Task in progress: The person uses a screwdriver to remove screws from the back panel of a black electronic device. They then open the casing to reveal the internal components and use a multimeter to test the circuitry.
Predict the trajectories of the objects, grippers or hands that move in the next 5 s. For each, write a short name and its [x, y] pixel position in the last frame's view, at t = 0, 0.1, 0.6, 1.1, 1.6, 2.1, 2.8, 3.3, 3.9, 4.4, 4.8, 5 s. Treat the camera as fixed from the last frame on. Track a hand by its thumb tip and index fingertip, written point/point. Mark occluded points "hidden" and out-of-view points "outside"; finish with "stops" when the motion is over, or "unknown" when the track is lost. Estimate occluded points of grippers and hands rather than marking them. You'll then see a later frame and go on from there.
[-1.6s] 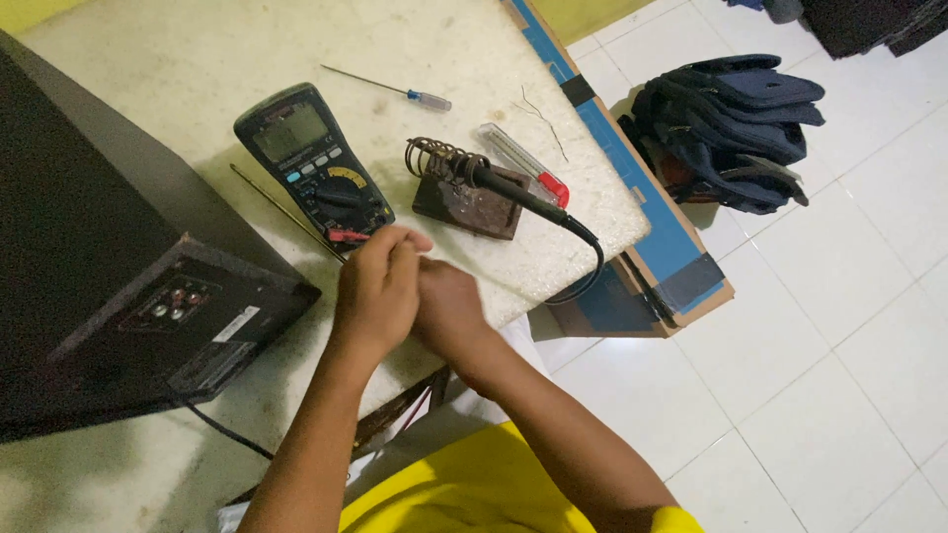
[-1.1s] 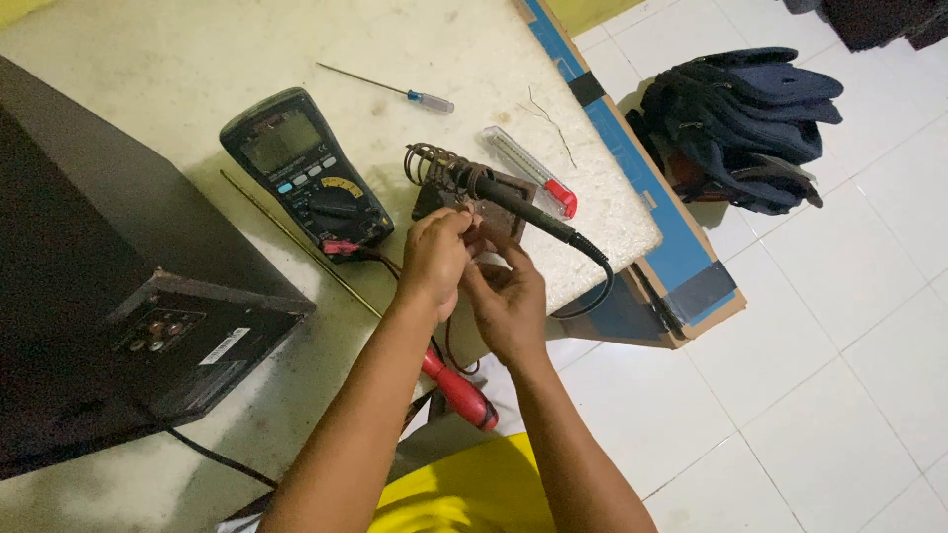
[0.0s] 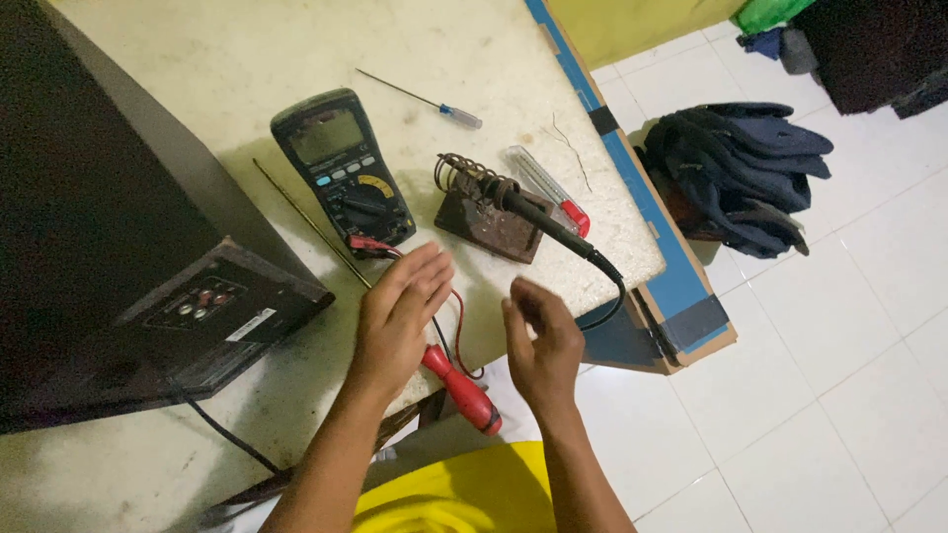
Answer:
black speaker cabinet: [118, 222] [118, 222] [118, 222] [118, 222] [118, 222] [118, 222] [118, 222] [118, 222] [118, 222] [56, 223] [4, 221] outside
speaker back panel with circuit board: [207, 323] [207, 323] [207, 323] [207, 323] [207, 323] [207, 323] [207, 323] [207, 323] [207, 323] [193, 327] [144, 344] [136, 358]
small dark screw: hidden hidden [0, 450] outside outside hidden hidden hidden hidden hidden hidden hidden
left hand: [428, 283]/[435, 246] [398, 320]/[407, 273] [294, 425]/[308, 382] [247, 451]/[269, 438] [44, 424]/[32, 396] [88, 468]/[99, 454] [408, 333]/[395, 301] [346, 359]/[330, 338] outside outside outside outside
right hand: [508, 301]/[518, 281] [500, 322]/[509, 303] [477, 318]/[481, 293] [497, 233]/[506, 212] [460, 320]/[470, 284] [328, 399]/[323, 360] [496, 232]/[506, 221] [432, 306]/[443, 284] [172, 384]/[194, 386] [147, 377]/[152, 394] [118, 401]/[168, 427] [126, 411]/[155, 433]

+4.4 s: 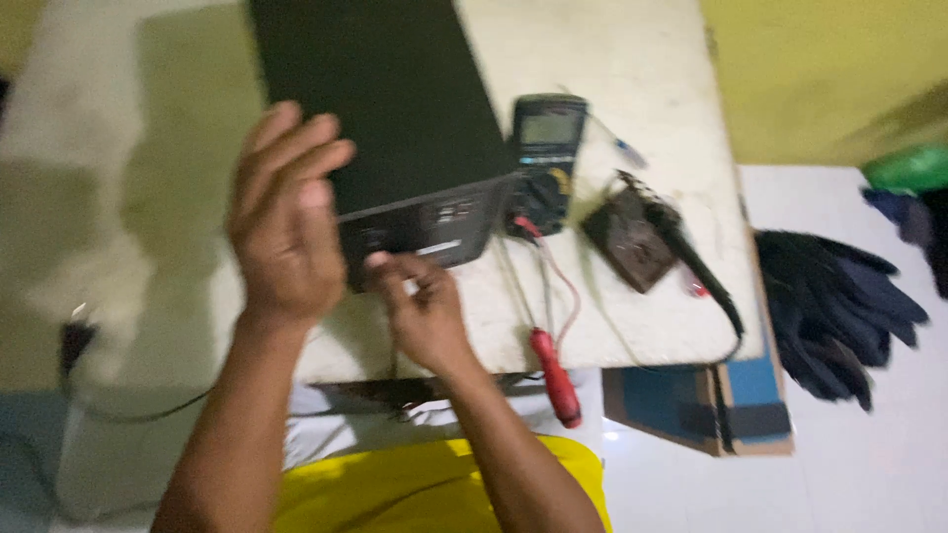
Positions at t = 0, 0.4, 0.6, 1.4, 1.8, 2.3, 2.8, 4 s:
black speaker cabinet: [385, 118] [368, 102] [358, 115] [384, 100] [378, 92] [376, 79] [376, 80] [352, 107]
speaker back panel with circuit board: [422, 234] [422, 228] [410, 235] [407, 239] [396, 235] [398, 229] [412, 234] [416, 297]
left hand: [313, 190]/[349, 150] [299, 196]/[327, 152] [294, 201]/[323, 153] [339, 262]/[315, 231] [330, 255]/[315, 227] [380, 248]/[318, 228] [379, 265]/[338, 250] [356, 298]/[321, 279]
right hand: [374, 257]/[365, 272] [376, 263]/[385, 301] [375, 273]/[372, 301] [513, 180]/[524, 125] [511, 172]/[500, 121] [518, 173]/[507, 120] [520, 173]/[511, 120] [477, 266]/[492, 261]

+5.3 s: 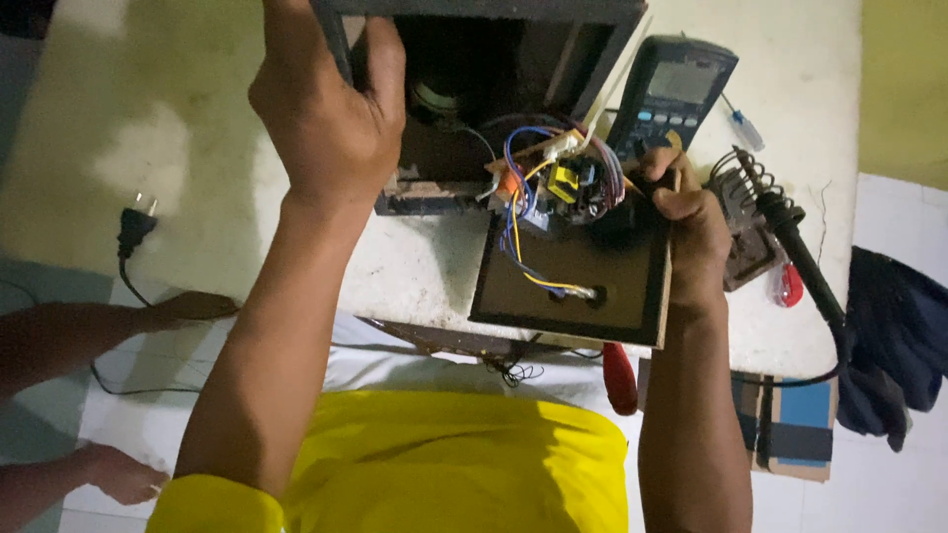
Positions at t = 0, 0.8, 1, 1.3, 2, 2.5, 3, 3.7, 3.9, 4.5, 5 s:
black speaker cabinet: [481, 59] [480, 68] [479, 63] [478, 77] [494, 41] [483, 89] [477, 81] [503, 66] stops
speaker back panel with circuit board: [575, 259] [569, 304] [571, 306] [541, 281] [541, 281] [541, 281] [541, 281] [541, 281] [541, 281] [558, 289] [524, 311]
left hand: [366, 13]/outside [385, 100]/[363, 52] [388, 124]/[334, 50] [374, 225]/[320, 174] [392, 186]/[378, 146] [400, 165]/[372, 120] [399, 162]/[374, 116] [427, 186]/[389, 134] [428, 181]/[400, 137] [433, 184]/[409, 145] [421, 193]/[408, 164]
right hand: [667, 202]/[656, 173] [635, 214]/[609, 201] [640, 216]/[610, 188] [682, 262]/[678, 225] [606, 59]/outside [632, 33]/[630, 41] outside/[626, 30] [657, 181]/[703, 116] [623, 241]/[661, 208] [637, 268]/[625, 260] [603, 282]/[601, 272]

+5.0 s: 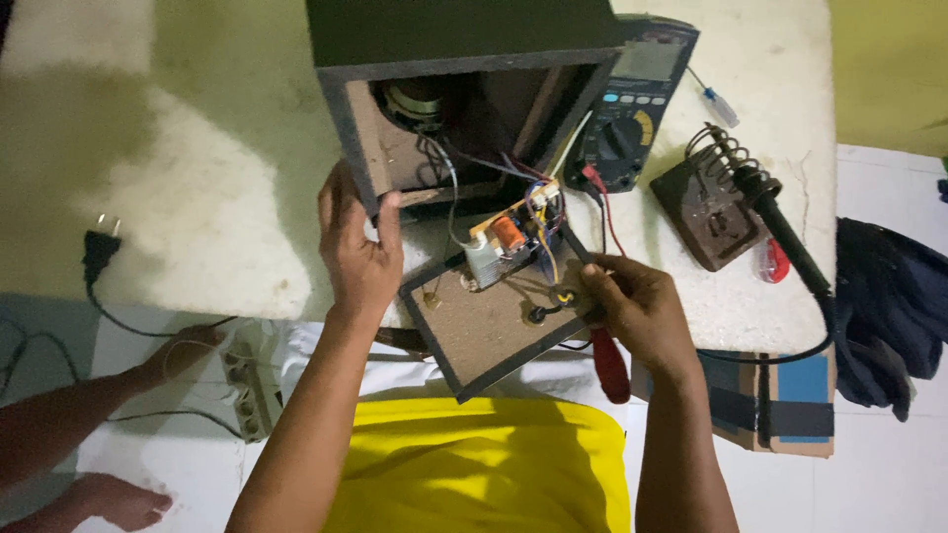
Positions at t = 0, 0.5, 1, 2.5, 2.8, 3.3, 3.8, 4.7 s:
black speaker cabinet: [459, 67] [466, 61] [478, 69] [476, 59] [464, 31] [464, 31] outside outside
left hand: [387, 195]/[371, 167] [392, 204]/[369, 170] [402, 206]/[369, 170] [393, 206]/[361, 167] [379, 203]/[290, 123] [417, 229]/[420, 196] [379, 206]/[336, 169] [393, 182]/[377, 147]
right hand: [584, 272]/[582, 263] [581, 284]/[598, 272] [583, 281]/[597, 268] [594, 206]/[630, 165] [592, 149]/[604, 110] [577, 208]/[592, 178] [568, 185]/[557, 147] [541, 157]/[539, 127]

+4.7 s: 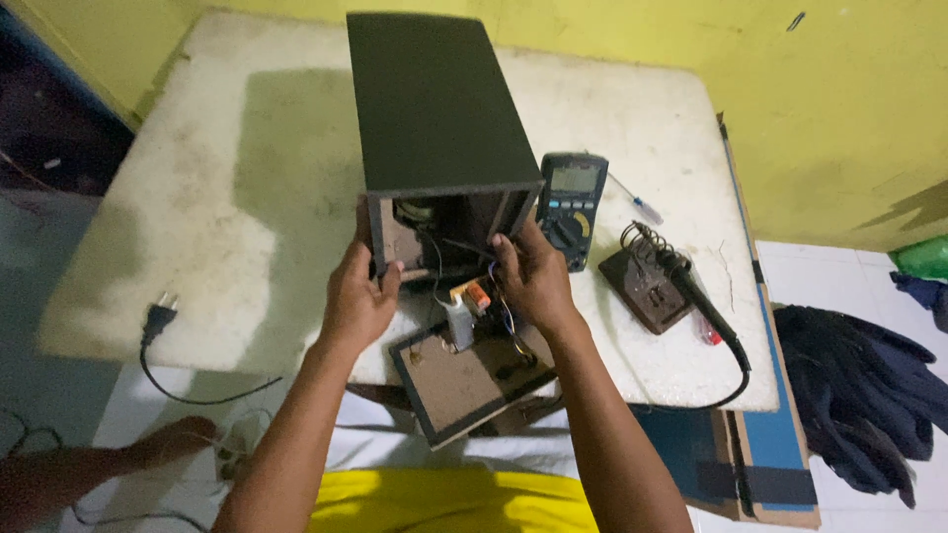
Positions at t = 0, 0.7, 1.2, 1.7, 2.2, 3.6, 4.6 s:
left hand: [394, 259]/[384, 235] [384, 406]/[389, 396] [412, 456]/[409, 428] [502, 469]/[503, 427] [530, 480]/[526, 450] [577, 434]/[579, 438] unknown
right hand: [497, 238]/[496, 220] [619, 457]/[630, 440] [533, 418]/[526, 411] [544, 418]/[537, 408] [551, 414]/[547, 413] [621, 395]/[619, 408] [655, 416]/[651, 442]

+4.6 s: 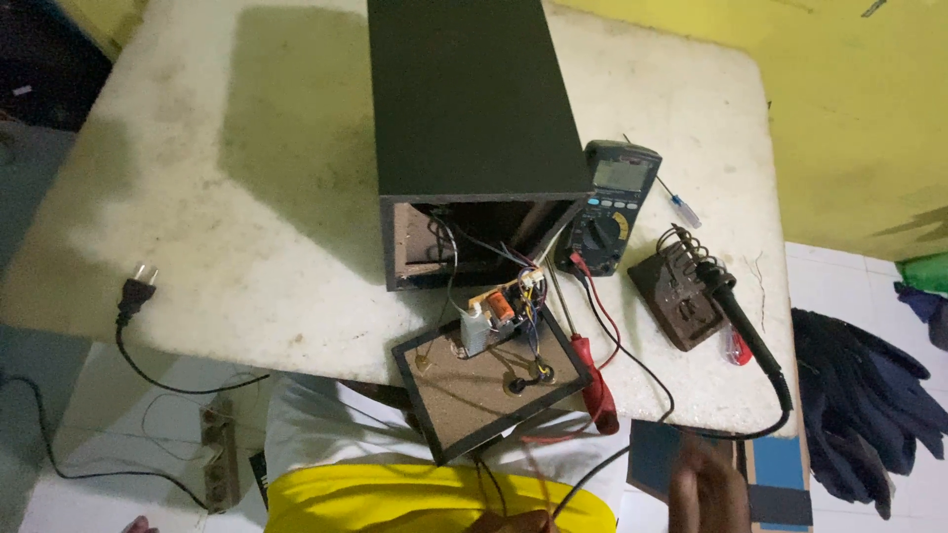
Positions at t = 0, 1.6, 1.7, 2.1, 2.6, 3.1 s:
black multimeter probe: hidden hidden [476, 479] [561, 402] [464, 409] [384, 416]
red multimeter probe: hidden hidden hidden hidden [467, 419] [634, 228]
right hand: [684, 451]/[674, 474] [528, 521]/outside [474, 505]/[440, 436] [597, 463]/[556, 425] [505, 486]/[478, 427] [610, 246]/[605, 229]

